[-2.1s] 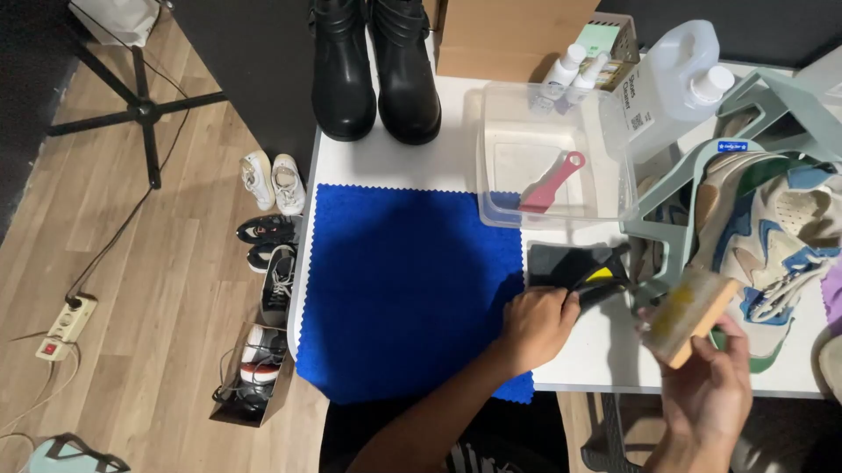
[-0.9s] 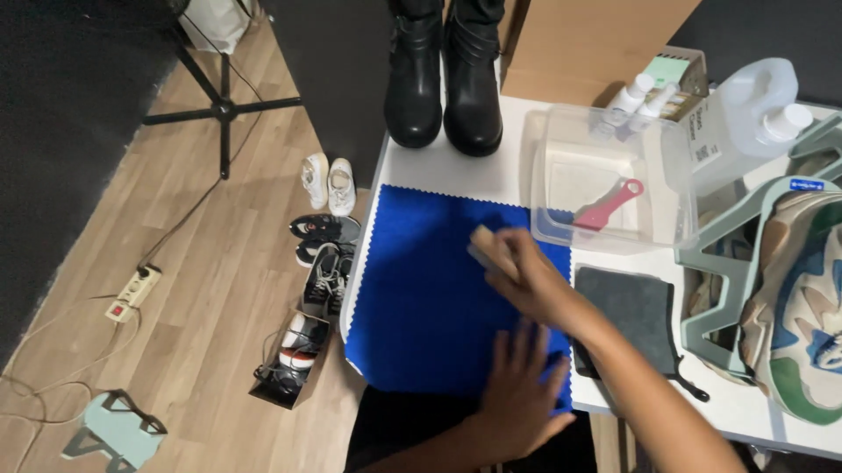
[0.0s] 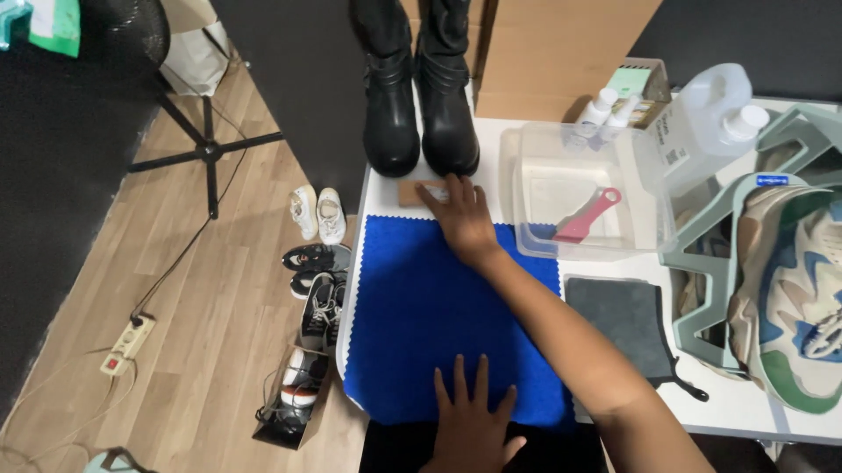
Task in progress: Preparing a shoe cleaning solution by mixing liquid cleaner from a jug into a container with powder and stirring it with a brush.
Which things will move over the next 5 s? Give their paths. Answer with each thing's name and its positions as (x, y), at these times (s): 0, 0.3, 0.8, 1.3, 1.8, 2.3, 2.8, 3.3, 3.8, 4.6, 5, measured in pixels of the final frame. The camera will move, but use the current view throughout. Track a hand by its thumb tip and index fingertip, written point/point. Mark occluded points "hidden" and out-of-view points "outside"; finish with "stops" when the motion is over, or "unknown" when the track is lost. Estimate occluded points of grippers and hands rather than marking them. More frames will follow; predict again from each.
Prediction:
translucent shoe cleaner jug: (697, 129) (697, 129) (697, 129) (697, 129) (700, 127) (727, 110) (666, 142) (441, 283) (450, 278) (446, 239) (448, 242)
white screw cap: (749, 120) (749, 120) (749, 120) (749, 120) hidden hidden hidden hidden hidden (472, 179) (478, 189)
left hand: (523, 446)/(513, 392) (519, 442)/(513, 390) (522, 418)/(503, 380) (521, 423)/(501, 381) (516, 422)/(504, 384) (481, 409)/(474, 383) (470, 340)/(443, 280) (460, 320)/(407, 248) (465, 315)/(410, 240) (435, 234)/(412, 201) (435, 243)/(410, 205)
right hand: (449, 205)/(420, 184) (499, 246)/(485, 230) (609, 246)/(620, 248) (611, 245)/(624, 246) (712, 95)/(777, 93) (775, 62)/(810, 70) (675, 105)/(718, 103) (438, 276)/(435, 246) (467, 267)/(496, 241) (462, 189)/(466, 178) (478, 205)/(464, 186)

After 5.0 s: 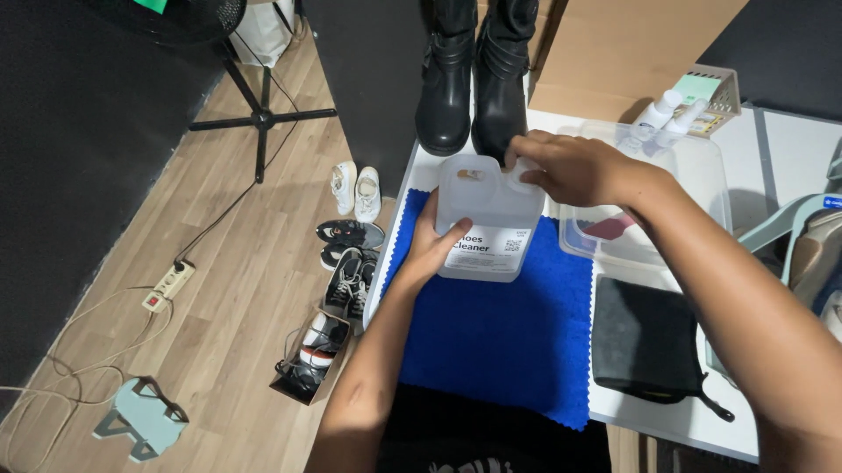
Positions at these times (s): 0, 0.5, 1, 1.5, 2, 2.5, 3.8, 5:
translucent shoe cleaner jug: (487, 219) (490, 223) (490, 226) (490, 231) (490, 240) (490, 239) (491, 234) (581, 280)
white screw cap: (525, 168) (531, 170) (531, 180) (533, 187) (536, 207) (535, 204) (535, 195) hidden
left hand: (474, 217)/(454, 179) (474, 221)/(452, 182) (477, 229)/(456, 183) (480, 250)/(458, 191) (479, 266)/(456, 199) (479, 264)/(460, 199) (479, 250)/(462, 195) (565, 304)/(529, 200)
right hand: (524, 180)/(513, 162) (534, 182)/(515, 157) (524, 186)/(517, 167) (519, 209)/(526, 180) (512, 231)/(533, 183) (529, 217)/(540, 182) (535, 200)/(535, 184) (636, 271)/(665, 272)

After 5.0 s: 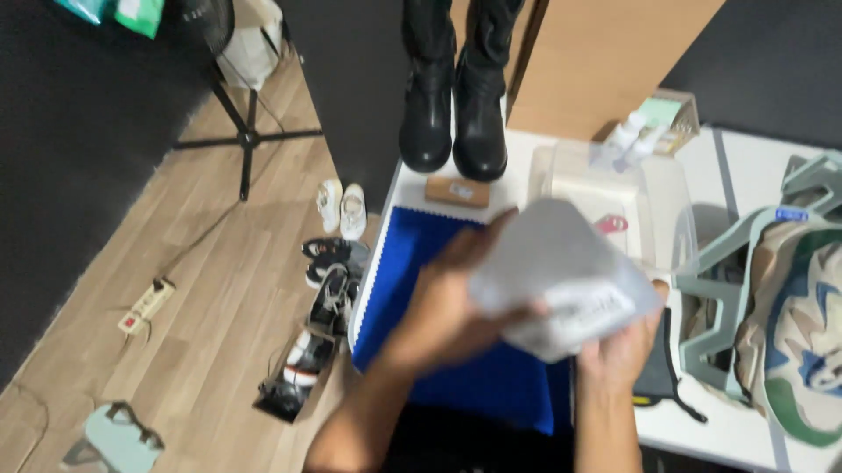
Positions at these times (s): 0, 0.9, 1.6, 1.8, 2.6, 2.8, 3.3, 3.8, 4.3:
dark grey and yellow cloth: (655, 361) (655, 361) (655, 361) (620, 329) (605, 348) (622, 330) (494, 233) (500, 226) (601, 343)
translucent shoe cleaner jug: (559, 280) (492, 249) (482, 244) (484, 245) (481, 247) (482, 246) (465, 245) (467, 248) (483, 246)
left hand: (543, 299)/(508, 203) (498, 290)/(458, 204) (475, 273)/(445, 212) stops
right hand: (611, 272)/(637, 273) (487, 235)/(465, 203) (590, 316)/(617, 300) (605, 345)/(608, 346) (567, 280)/(591, 286) (585, 332)/(611, 318) (506, 243)/(513, 210) (506, 230)/(521, 200) (606, 353)/(601, 332)

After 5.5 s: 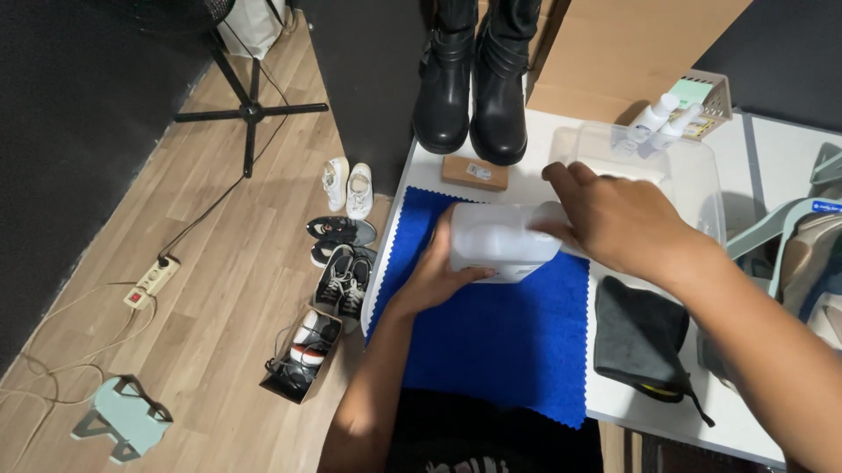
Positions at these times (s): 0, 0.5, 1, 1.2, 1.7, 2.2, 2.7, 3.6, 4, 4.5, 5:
pink handled brush: (613, 218) (613, 218) (613, 218) (613, 218) (608, 226) (645, 187) (634, 190) (644, 180) (657, 184) (638, 225) (653, 222)
right hand: (540, 233)/(552, 190) (543, 231)/(553, 197) (569, 236)/(543, 210) (623, 210)/(612, 184) (628, 225)/(619, 225) (659, 205)/(664, 198) (646, 204)/(657, 215) (651, 211)/(658, 198) (652, 223)/(663, 213) (643, 241)/(651, 240) (640, 253)/(652, 248)

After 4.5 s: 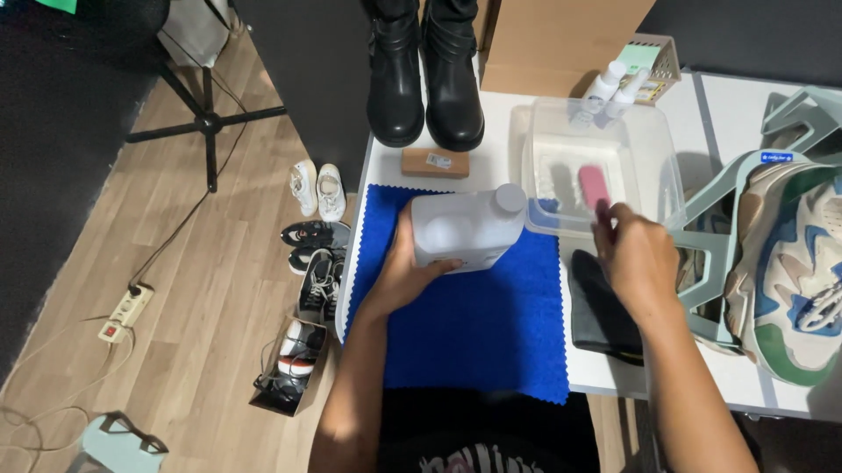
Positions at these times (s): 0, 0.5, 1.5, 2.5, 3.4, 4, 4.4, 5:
translucent shoe cleaner jug: (464, 230) (466, 235) (465, 233) (468, 233) (488, 196) (539, 163) (551, 157) (562, 153)
white screw cap: (509, 198) (509, 204) (509, 203) (523, 190) (607, 186) (603, 180) stops
pink handled brush: (599, 201) (613, 196) (533, 285) (538, 299) stops
left hand: (473, 262)/(425, 193) (476, 263)/(427, 192) (471, 263)/(426, 194) (462, 264)/(424, 196) (488, 235)/(458, 161) (529, 204)/(524, 125) (540, 198)/(542, 120) (541, 194)/(556, 116)
right hand: (605, 217)/(613, 214) (603, 229)/(614, 223) (518, 311)/(535, 298) (530, 208)/(520, 179) (594, 203)/(620, 173) (588, 196)/(608, 167) (594, 193)/(613, 163) (596, 196)/(613, 166)

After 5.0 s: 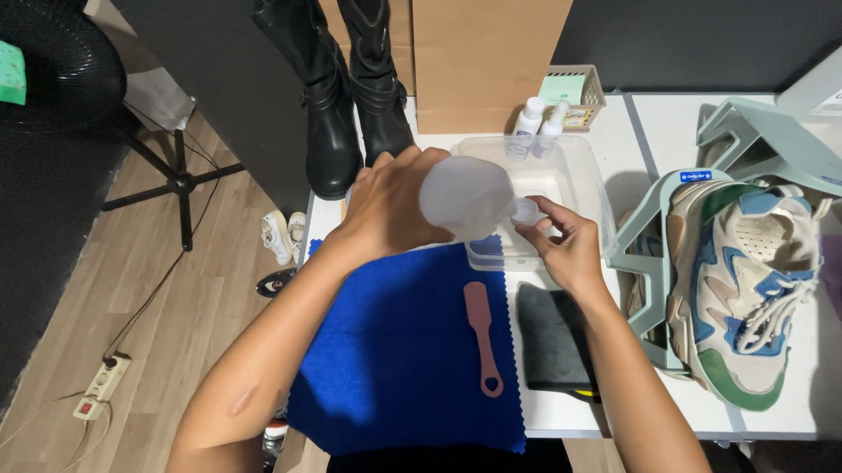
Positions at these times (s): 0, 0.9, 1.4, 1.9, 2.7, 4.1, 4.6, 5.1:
translucent shoe cleaner jug: (458, 198) (469, 189) (472, 184) (478, 175) (366, 291) stops
white screw cap: (525, 210) (527, 209) (527, 210) (531, 209) (439, 341) stops
small translucent inner plug: hidden hidden hidden hidden (407, 262) (448, 285) (446, 303) (447, 309)
left hand: (443, 240)/(448, 163) (456, 227)/(468, 154) (456, 221)/(473, 148) (457, 213)/(474, 149) (374, 325)/(329, 272) stops
right hand: (519, 228)/(531, 196) (519, 225)/(532, 197) (515, 225)/(527, 196) (520, 222)/(532, 195) (439, 340)/(439, 313) (450, 292)/(448, 293) (447, 302)/(452, 307) (469, 348)/(467, 335)

